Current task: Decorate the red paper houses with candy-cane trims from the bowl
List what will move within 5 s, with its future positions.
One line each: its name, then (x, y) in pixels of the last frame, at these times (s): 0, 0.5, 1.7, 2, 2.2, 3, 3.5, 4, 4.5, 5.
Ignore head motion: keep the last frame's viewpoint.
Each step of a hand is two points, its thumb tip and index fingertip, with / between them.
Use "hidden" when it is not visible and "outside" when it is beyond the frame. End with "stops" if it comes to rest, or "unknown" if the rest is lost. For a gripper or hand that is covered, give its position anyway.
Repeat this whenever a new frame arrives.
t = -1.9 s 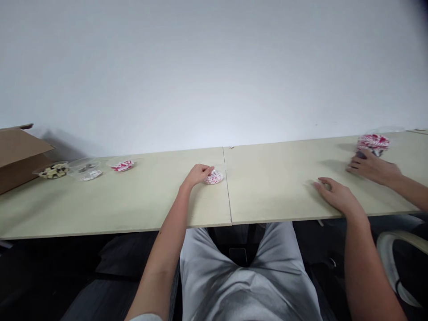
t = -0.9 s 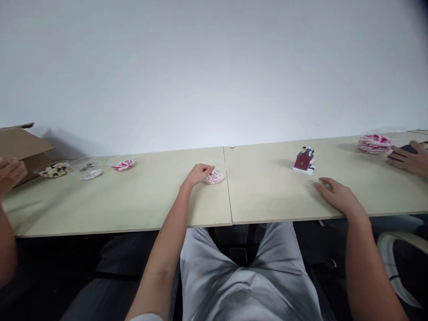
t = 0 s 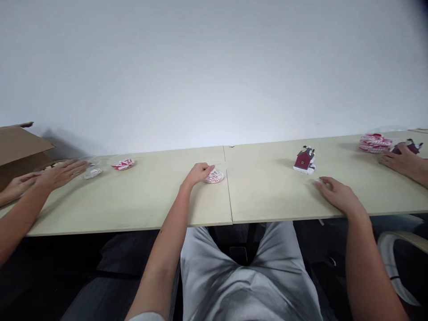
red paper house with dark roof: (305, 160) (305, 160) (287, 165) (269, 174) (258, 180) (251, 182) (244, 182) stops
small candy-cane trim: hidden hidden (199, 157) (208, 172) (220, 178) (234, 189) (228, 185) (234, 186) stops
left hand: (215, 166)/(206, 176) (213, 162)/(212, 176) (203, 165)/(202, 160) (208, 177)/(208, 177) (221, 179)/(222, 181) (237, 190)/(236, 194) (232, 186)/(230, 185) (238, 184)/(231, 187) stops
right hand: (315, 182)/(319, 180) (315, 182)/(319, 180) (281, 165)/(293, 150) (268, 175)/(273, 157) (257, 180)/(261, 161) (248, 186)/(256, 163) (242, 187)/(250, 164) (239, 190)/(246, 167) stops

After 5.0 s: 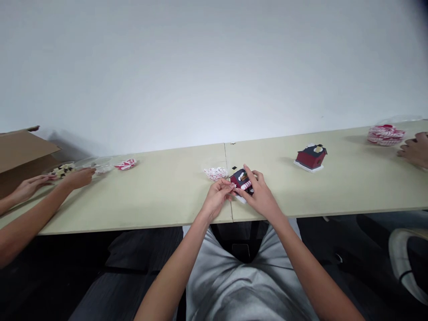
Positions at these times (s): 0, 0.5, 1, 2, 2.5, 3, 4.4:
red paper house with dark roof: (241, 183) (241, 183) (240, 183) (184, 194) (129, 179) (126, 181) (126, 181)
red paper house with dark roof: (311, 158) (311, 158) (311, 158) (311, 158) (302, 157) (254, 169) (257, 173)
small candy-cane trim: (233, 185) (233, 187) (234, 188) (188, 196) (129, 181) (125, 181) hidden
left hand: (236, 186)/(232, 187) (236, 186)/(231, 187) (237, 186)/(230, 187) (189, 194)/(185, 179) (136, 172)/(127, 165) unknown
right hand: (238, 189)/(245, 166) (238, 190)/(245, 165) (239, 190)/(246, 165) (303, 165)/(304, 156) (299, 158)/(312, 144) (259, 174)/(261, 158) (254, 183)/(262, 159)

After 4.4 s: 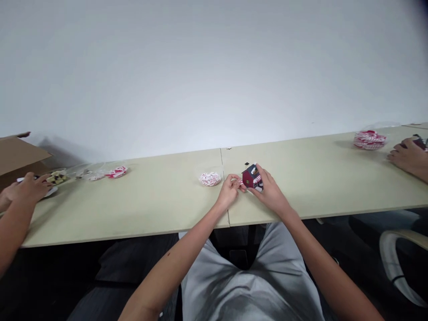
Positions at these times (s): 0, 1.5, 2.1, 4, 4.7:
red paper house with dark roof: (252, 177) (255, 180) (255, 181) (123, 185) (123, 185)
red paper house with dark roof: (419, 144) (419, 144) (419, 144) (281, 168) (255, 178)
small candy-cane trim: (241, 183) (245, 181) (247, 183) (129, 183) (129, 183)
left hand: (244, 179)/(241, 181) (249, 180)/(243, 181) (251, 181)/(245, 184) (165, 162)/(163, 161) (212, 176)/(211, 176)
right hand: (250, 187)/(257, 164) (251, 187)/(256, 171) (252, 189)/(257, 171) (281, 168)/(283, 156) (324, 183)/(325, 183)

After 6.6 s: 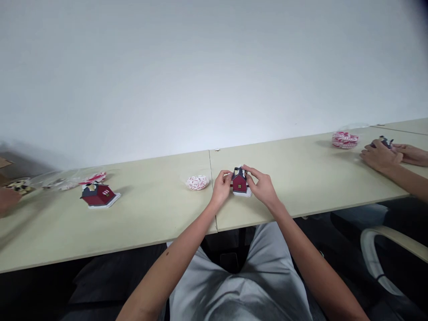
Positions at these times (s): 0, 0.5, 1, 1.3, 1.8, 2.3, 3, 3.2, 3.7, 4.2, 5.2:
small candy-cane trim: (229, 176) (228, 175) (228, 176) (228, 176) (227, 176) (220, 175) (227, 189) stops
left hand: (233, 173)/(233, 175) (233, 173)/(232, 175) (233, 173)/(233, 175) (234, 173)/(233, 175) (233, 174)/(232, 176) (226, 172)/(225, 175) (232, 187)/(229, 189) (234, 189)/(230, 189) (234, 189)/(230, 189) (234, 190)/(229, 188) (231, 188)/(231, 186)
right hand: (248, 176)/(241, 167) (242, 184)/(242, 166) (242, 184)/(242, 167) (244, 183)/(244, 164) (241, 185)/(245, 164) (242, 184)/(243, 168) (241, 185)/(242, 170) (240, 186)/(242, 170) (240, 187)/(241, 169) (240, 186)/(241, 171) (235, 193)/(239, 175)

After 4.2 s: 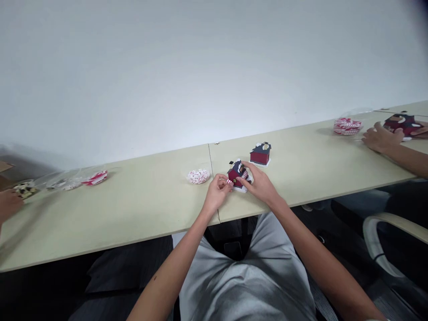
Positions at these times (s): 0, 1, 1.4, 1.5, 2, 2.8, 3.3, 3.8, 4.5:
red paper house with dark roof: (238, 176) (237, 177) (239, 177) (239, 177) (239, 176) (232, 181) (153, 198) (101, 191) (101, 191)
red paper house with dark roof: (261, 153) (261, 153) (261, 153) (261, 153) (261, 153) (261, 153) (261, 153) (261, 153) (251, 167)
small candy-cane trim: (229, 182) (228, 181) (228, 180) (229, 179) (230, 178) (236, 185) (157, 198) (106, 188) (106, 188)
left hand: (234, 182)/(228, 180) (230, 180)/(231, 178) (231, 180)/(231, 177) (231, 179)/(231, 176) (231, 179)/(233, 177) (238, 186)/(240, 167) (157, 197)/(151, 183) (109, 173)/(94, 171) (193, 174)/(196, 174)
right hand: (239, 178)/(240, 162) (235, 185)/(238, 166) (234, 184)/(239, 167) (234, 185)/(239, 168) (236, 182)/(239, 164) (238, 187)/(232, 168) (262, 159)/(258, 159) (274, 145)/(277, 143) (253, 168)/(258, 154)

